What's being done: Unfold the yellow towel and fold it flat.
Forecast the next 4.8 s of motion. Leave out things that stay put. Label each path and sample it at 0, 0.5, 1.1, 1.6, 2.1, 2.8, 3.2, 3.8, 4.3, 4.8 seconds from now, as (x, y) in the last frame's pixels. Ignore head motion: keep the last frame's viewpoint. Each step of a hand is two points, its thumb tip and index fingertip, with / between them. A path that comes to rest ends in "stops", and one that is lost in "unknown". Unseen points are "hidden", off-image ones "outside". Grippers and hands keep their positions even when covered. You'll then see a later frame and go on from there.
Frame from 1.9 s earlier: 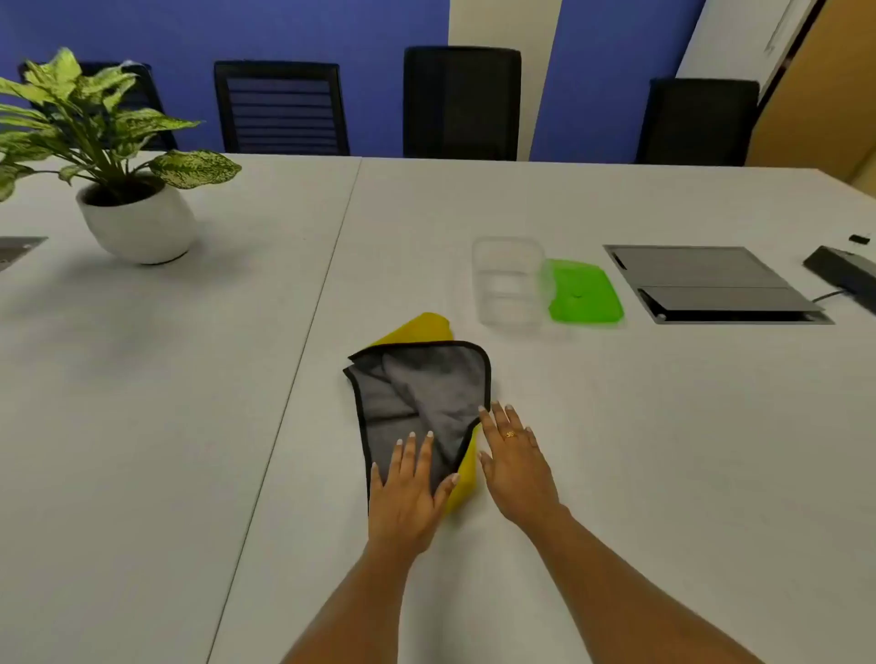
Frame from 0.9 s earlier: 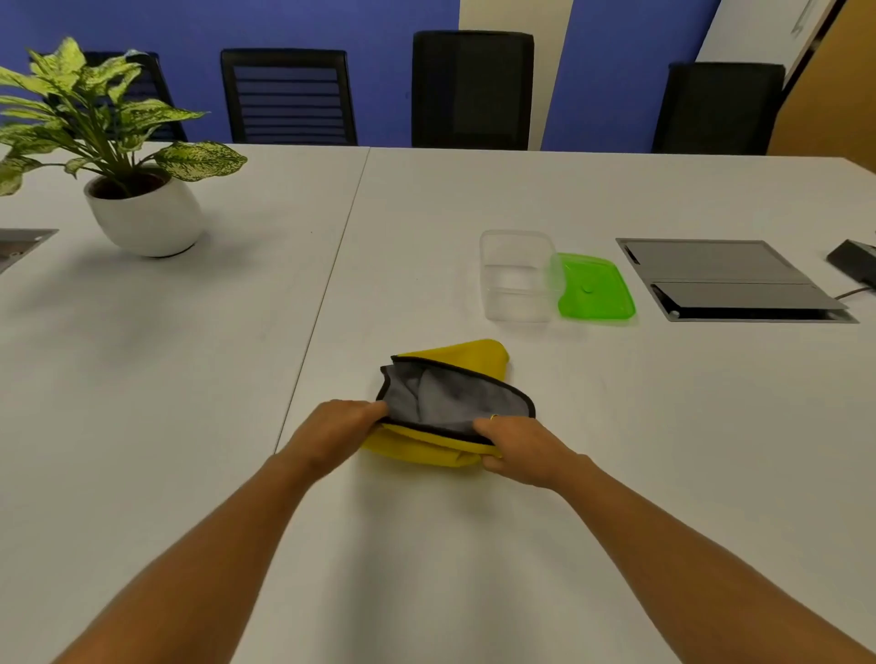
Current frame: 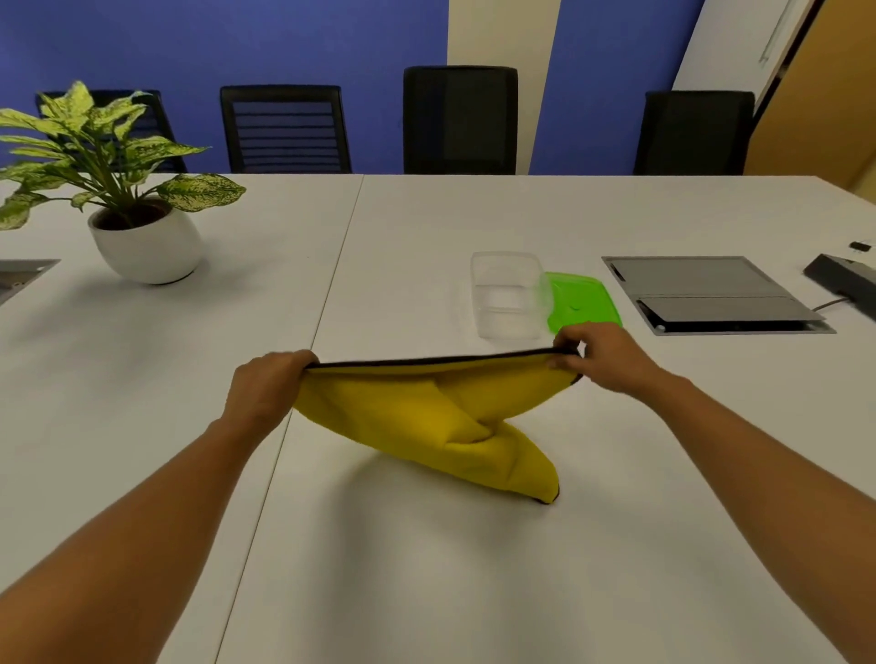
yellow and gray towel: (441, 415) (455, 298) (462, 426) (461, 464) (458, 436) (457, 430) (454, 426) (453, 433) (453, 413) (453, 419)
left hand: (296, 368)/(314, 362) (296, 177)/(301, 168) (328, 495)/(338, 486) (326, 524)/(332, 515) (343, 403)/(344, 399) (399, 397)/(381, 384) (405, 417)/(386, 394) (352, 416)/(340, 404) (349, 362)/(341, 363) (355, 368)/(352, 365)
right hand: (549, 362)/(555, 355) (616, 217)/(611, 213) (601, 494)/(609, 491) (595, 509)/(594, 503) (583, 420)/(586, 414) (565, 376)/(567, 399) (554, 383)/(548, 359) (550, 420)/(553, 407) (555, 362)/(553, 364) (553, 366)/(552, 370)

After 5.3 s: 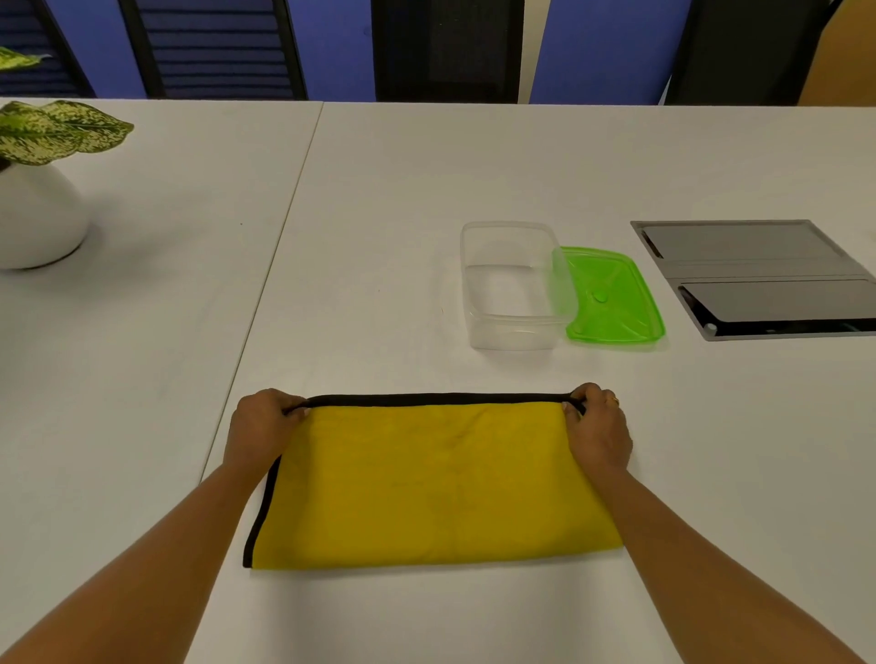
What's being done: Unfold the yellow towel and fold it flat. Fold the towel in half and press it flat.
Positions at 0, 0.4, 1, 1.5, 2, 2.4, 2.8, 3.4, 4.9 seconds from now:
left hand: (303, 405)/(299, 396) (301, 398)/(298, 399) (314, 418)/(322, 398) (433, 441)/(429, 395) (415, 441)/(380, 392) (346, 470)/(311, 417) (380, 463)/(357, 425) (420, 498)/(411, 452) (446, 565)/(435, 498)
right hand: (571, 401)/(576, 400) (579, 391)/(580, 397) (563, 396)/(569, 393) (439, 428)/(438, 392) (458, 429)/(465, 388) (537, 443)/(554, 407) (498, 447)/(515, 408) (437, 492)/(446, 446) (570, 487)/(593, 492)

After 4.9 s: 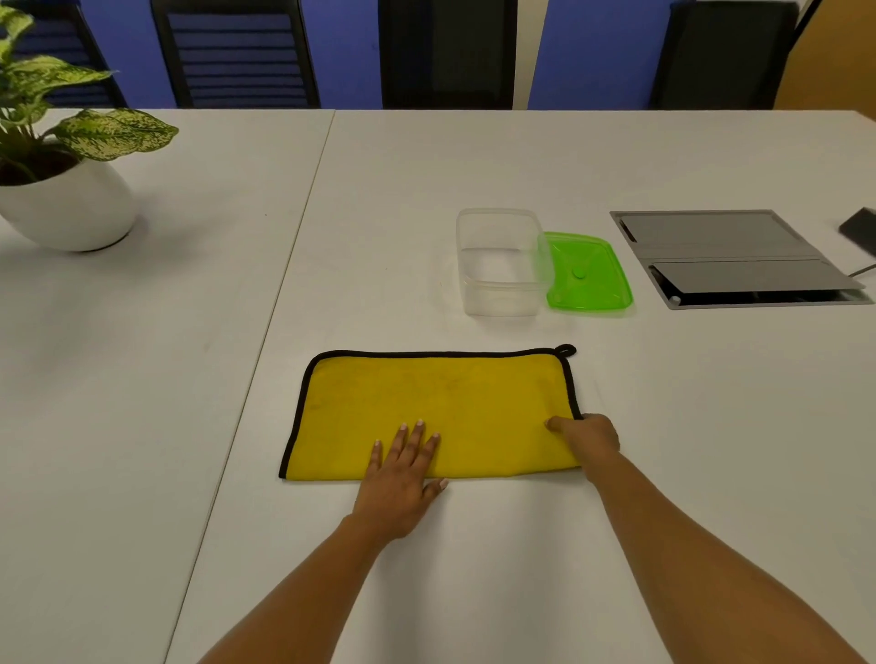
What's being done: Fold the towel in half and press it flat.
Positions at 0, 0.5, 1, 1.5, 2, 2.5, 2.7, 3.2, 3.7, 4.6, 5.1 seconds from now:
yellow and gray towel: (435, 415) (466, 434) (449, 450) (408, 439) (404, 444) (415, 458) (428, 463) (435, 464) stops
left hand: (443, 477)/(434, 427) (487, 518)/(484, 466) (468, 386)/(474, 399) (370, 403)/(360, 390) (340, 438)/(326, 405) (406, 505)/(383, 442) (428, 537)/(401, 451) (391, 569)/(404, 518) (397, 543)/(406, 541) (410, 470)/(398, 428) (410, 470)/(381, 427)
right hand: (546, 419)/(567, 427) (601, 413)/(602, 410) (510, 398)/(515, 382) (433, 423)/(430, 406) (409, 484)/(415, 434) (426, 501)/(427, 447) (440, 509)/(445, 452) (463, 534)/(448, 484) (464, 547)/(449, 492) (412, 471)/(411, 432) (431, 481)/(445, 436)

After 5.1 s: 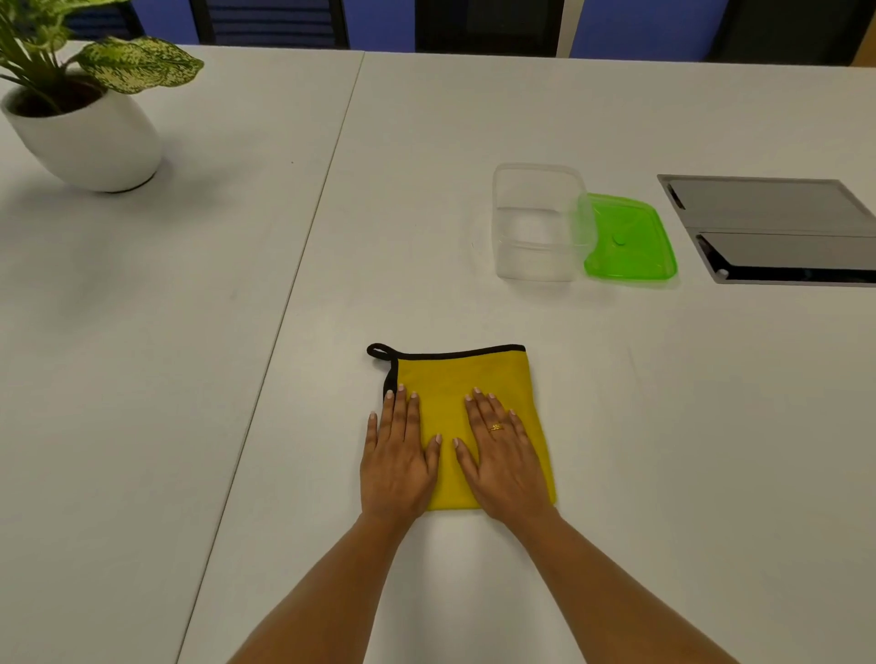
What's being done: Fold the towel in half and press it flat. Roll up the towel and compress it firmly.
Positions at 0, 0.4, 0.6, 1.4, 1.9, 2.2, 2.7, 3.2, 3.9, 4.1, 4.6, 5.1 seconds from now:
left hand: (435, 429)/(408, 386) (438, 430)/(409, 384) (438, 430)/(409, 385) (431, 427)/(406, 387) (457, 408)/(437, 364) (454, 401)/(428, 356) (434, 399)/(402, 357) (435, 468)/(445, 445) (391, 552)/(414, 509) (384, 545)/(416, 497) (382, 459)/(404, 454) (400, 476)/(406, 425)
right hand: (455, 442)/(471, 398) (484, 425)/(517, 384) (478, 419)/(496, 379) (480, 392)/(495, 357) (486, 392)/(499, 357) (485, 394)/(499, 357) (486, 397)/(496, 362) (481, 447)/(483, 442) (530, 513)/(506, 473) (537, 509)/(503, 472) (544, 494)/(509, 441) (548, 459)/(536, 441)

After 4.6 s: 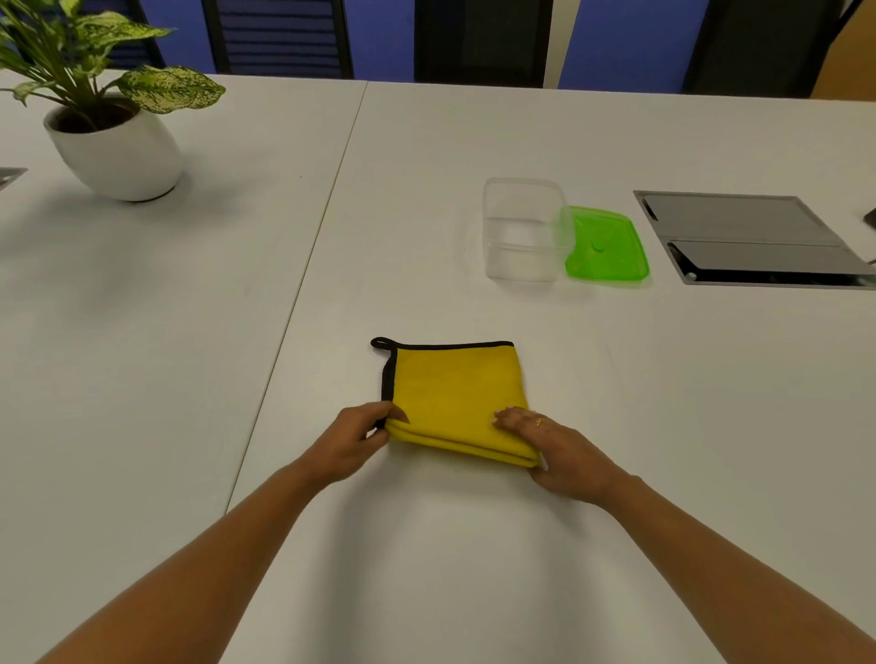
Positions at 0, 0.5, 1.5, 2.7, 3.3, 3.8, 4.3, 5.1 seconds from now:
yellow and gray towel: (456, 401) (464, 399) (472, 418) stops
left hand: (382, 428)/(402, 424) (398, 444)/(403, 400) (407, 389)/(395, 404) (477, 413)/(464, 370) (464, 412)/(456, 371) (465, 416)/(439, 375) (471, 430)/(433, 370) (474, 451)/(433, 371)
right hand: (527, 462)/(495, 414) (531, 430)/(520, 415) (533, 391)/(545, 402) (505, 403)/(511, 379) (471, 398)/(469, 368) (474, 408)/(493, 379) (485, 413)/(499, 377) (510, 413)/(509, 376)

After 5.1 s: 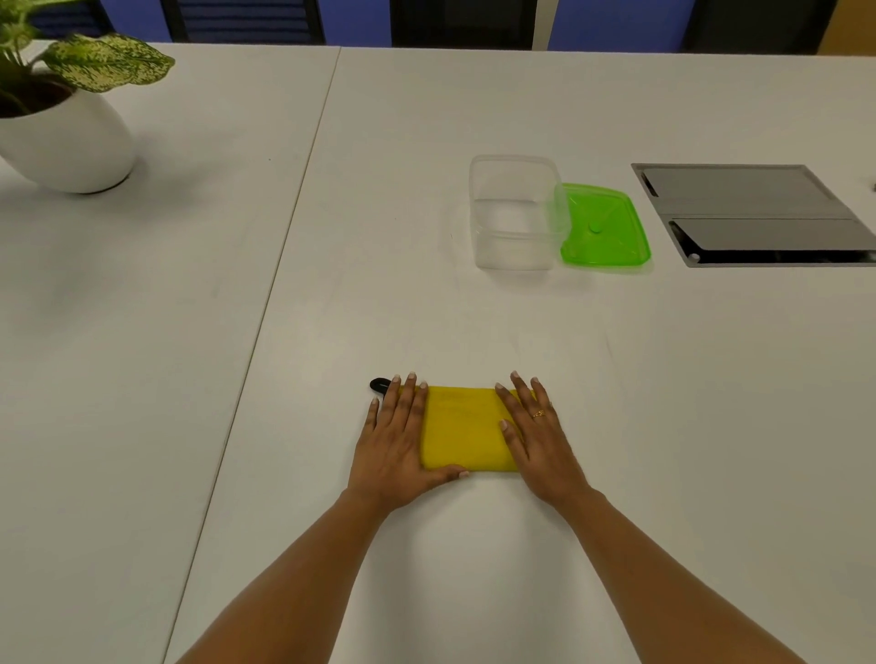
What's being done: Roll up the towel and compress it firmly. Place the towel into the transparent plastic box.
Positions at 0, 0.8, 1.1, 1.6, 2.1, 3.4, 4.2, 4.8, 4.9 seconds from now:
yellow and gray towel: (465, 429) (465, 423) (439, 410) (367, 408) (365, 413) (344, 414) (379, 429) stops
left hand: (466, 469)/(419, 379) (412, 457)/(409, 396) (372, 422)/(362, 399) (298, 383)/(281, 372) (369, 406)/(359, 367) (366, 397)/(361, 372) (487, 247)/(495, 219) (478, 234)/(488, 235) (478, 234)/(487, 237)
right hand: (505, 420)/(502, 381) (530, 453)/(510, 404) (503, 433)/(500, 399) (429, 400)/(440, 392) (414, 406)/(423, 371) (385, 406)/(379, 380) (576, 290)/(580, 270) (586, 269)/(574, 268) (589, 274)/(578, 275)

